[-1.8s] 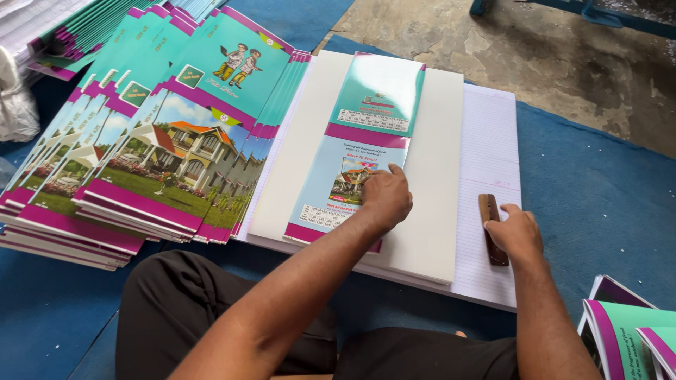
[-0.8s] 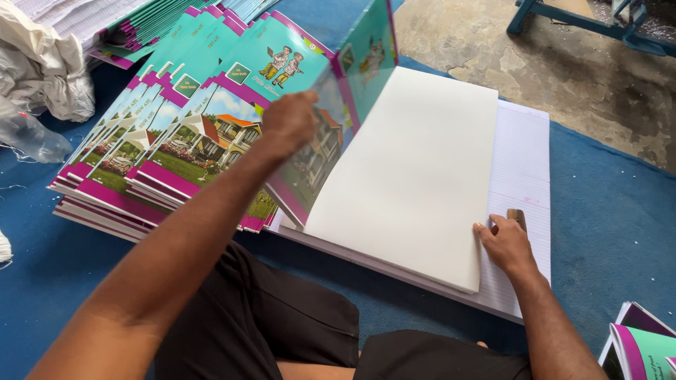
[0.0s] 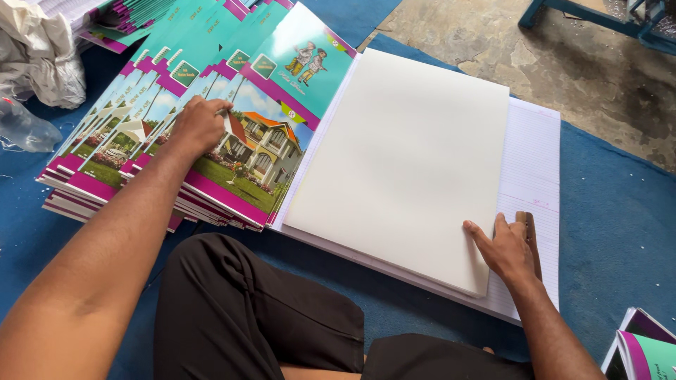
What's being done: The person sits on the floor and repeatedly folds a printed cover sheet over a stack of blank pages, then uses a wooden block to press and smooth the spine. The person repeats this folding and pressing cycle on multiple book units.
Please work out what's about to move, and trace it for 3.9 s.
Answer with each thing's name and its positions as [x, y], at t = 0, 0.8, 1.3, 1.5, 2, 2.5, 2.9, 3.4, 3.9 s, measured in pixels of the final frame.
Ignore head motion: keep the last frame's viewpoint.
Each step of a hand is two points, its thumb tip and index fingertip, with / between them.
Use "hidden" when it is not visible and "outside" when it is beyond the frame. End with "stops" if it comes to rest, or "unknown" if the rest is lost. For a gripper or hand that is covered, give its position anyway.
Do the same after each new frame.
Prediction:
teal and magenta printed cover sheet: [404, 169] [407, 165] [414, 161] [419, 167] [434, 176] [423, 172] [437, 159] [417, 147] [424, 145]
left hand: [217, 120]/[230, 106] [281, 143]/[279, 124] [329, 152]/[324, 157] [334, 166]/[326, 150] [349, 175]/[344, 154] [349, 179]/[347, 171] [366, 170]/[350, 175] [377, 187]/[350, 173] [372, 194]/[350, 174]
right hand: [466, 224]/[501, 219] [485, 213]/[498, 206] [498, 215]/[506, 203] [502, 218]/[520, 198] [524, 206]/[533, 190] [482, 197]/[485, 170] [416, 190]/[424, 166] [398, 177]/[395, 153] [407, 177]/[440, 139]

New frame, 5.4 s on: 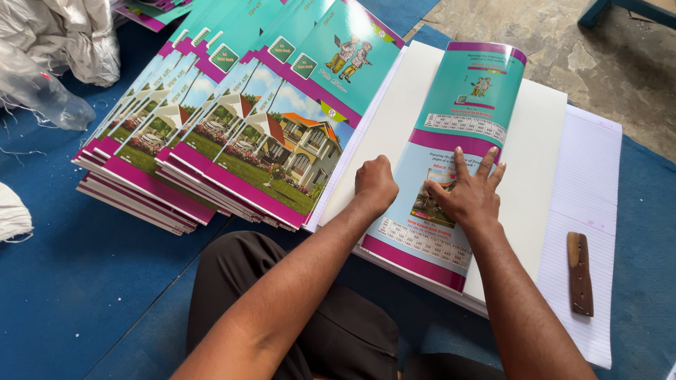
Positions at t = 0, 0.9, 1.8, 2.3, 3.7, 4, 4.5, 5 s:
brown wooden block: [580, 273] [580, 273] [580, 273] hidden [491, 192] [499, 183] [508, 127] [520, 94]
left hand: [385, 180]/[385, 174] [411, 210]/[424, 170] [409, 210]/[428, 168] [412, 207]/[434, 166] [417, 200]/[442, 158] [440, 166]/[414, 146] [430, 188]/[443, 158] [430, 193]/[442, 156]
right hand: [425, 187]/[458, 151] [447, 167]/[478, 126] [446, 176]/[472, 145] [495, 170]/[506, 155] [487, 202]/[482, 177] [493, 195]/[486, 171] [507, 140]/[502, 118] [517, 108]/[522, 86]

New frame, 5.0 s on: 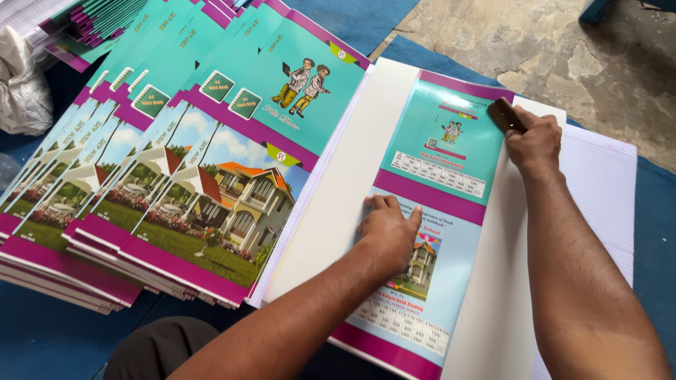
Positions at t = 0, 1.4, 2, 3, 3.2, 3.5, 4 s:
teal and magenta printed cover sheet: [427, 211] [423, 206] [422, 212] [419, 215] [419, 221] [418, 229] [416, 220]
brown wooden block: [511, 122] [485, 198] [466, 324] outside [567, 379] outside outside
left hand: [402, 253]/[416, 203] [413, 221]/[401, 190] [398, 246]/[416, 205] [408, 263]/[406, 238] [457, 307]/[435, 245] [448, 314]/[443, 248] [443, 281]/[447, 241]
right hand: [512, 134]/[517, 106] [486, 201]/[482, 172] [470, 307]/[451, 280] [483, 353]/[469, 317] [547, 333]/[549, 302] [576, 353]/[585, 338] [554, 333]/[575, 322]

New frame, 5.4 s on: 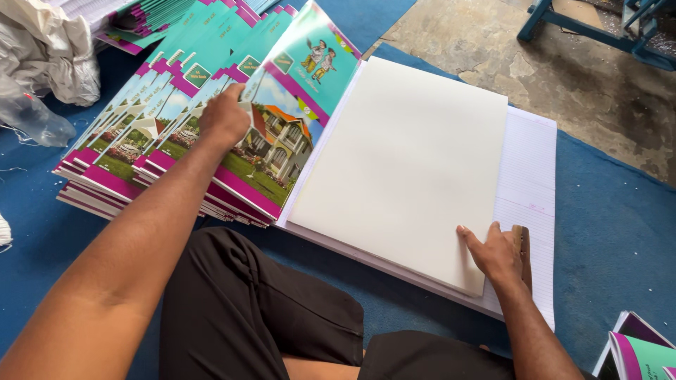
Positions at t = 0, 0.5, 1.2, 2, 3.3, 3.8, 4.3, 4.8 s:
teal and magenta printed cover sheet: [406, 171] [409, 167] [414, 168] [440, 175] [427, 144] [426, 143] [419, 149] [417, 151]
left hand: [237, 109]/[243, 86] [238, 128]/[232, 107] [325, 159]/[324, 161] [361, 180]/[352, 177] [391, 151]/[385, 155] [387, 153]/[375, 158] [365, 157]/[360, 152] [360, 157]/[358, 150]
right hand: [461, 230]/[495, 229] [469, 222]/[495, 219] [493, 222]/[507, 211] [528, 196]/[534, 183] [391, 177]/[393, 159] [421, 147]/[448, 120] [408, 152]/[435, 126] [403, 154]/[430, 130]

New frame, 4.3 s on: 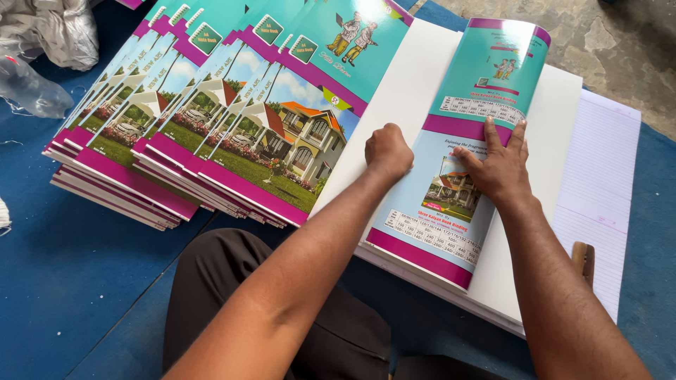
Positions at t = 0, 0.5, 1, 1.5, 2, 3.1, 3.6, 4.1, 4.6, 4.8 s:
brown wooden block: [583, 270] [583, 270] [583, 270] [583, 270] [583, 270] [583, 270] [589, 285] [581, 249] [499, 216] [499, 205]
left hand: [402, 153]/[397, 146] [396, 152]/[394, 144] [397, 154]/[393, 143] [418, 172]/[420, 162] [434, 202]/[433, 166] [433, 215]/[430, 155] [434, 215]/[448, 167] [434, 216]/[448, 170] stops
right hand: [454, 151]/[488, 119] [448, 152]/[481, 123] [445, 153]/[479, 123] [446, 155]/[477, 128] [444, 157]/[471, 131] [546, 204]/[550, 190] [564, 273]/[589, 269] [560, 244]/[569, 233] [489, 221]/[482, 194] [488, 214]/[483, 188]

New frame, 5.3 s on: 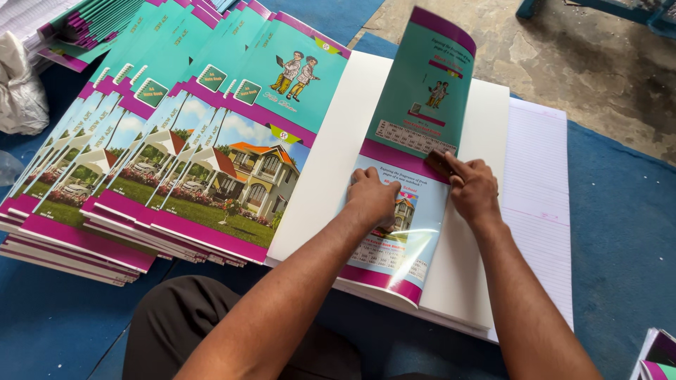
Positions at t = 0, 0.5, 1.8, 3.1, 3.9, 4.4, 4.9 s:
brown wooden block: [450, 171] [457, 133] [477, 90] [445, 188] [431, 287] [432, 305] [490, 267]
right hand: [452, 177]/[448, 156] [462, 141]/[458, 119] [479, 101]/[482, 82] [445, 195]/[438, 171] [438, 291]/[417, 273] [442, 306]/[417, 290] [485, 262]/[483, 236]

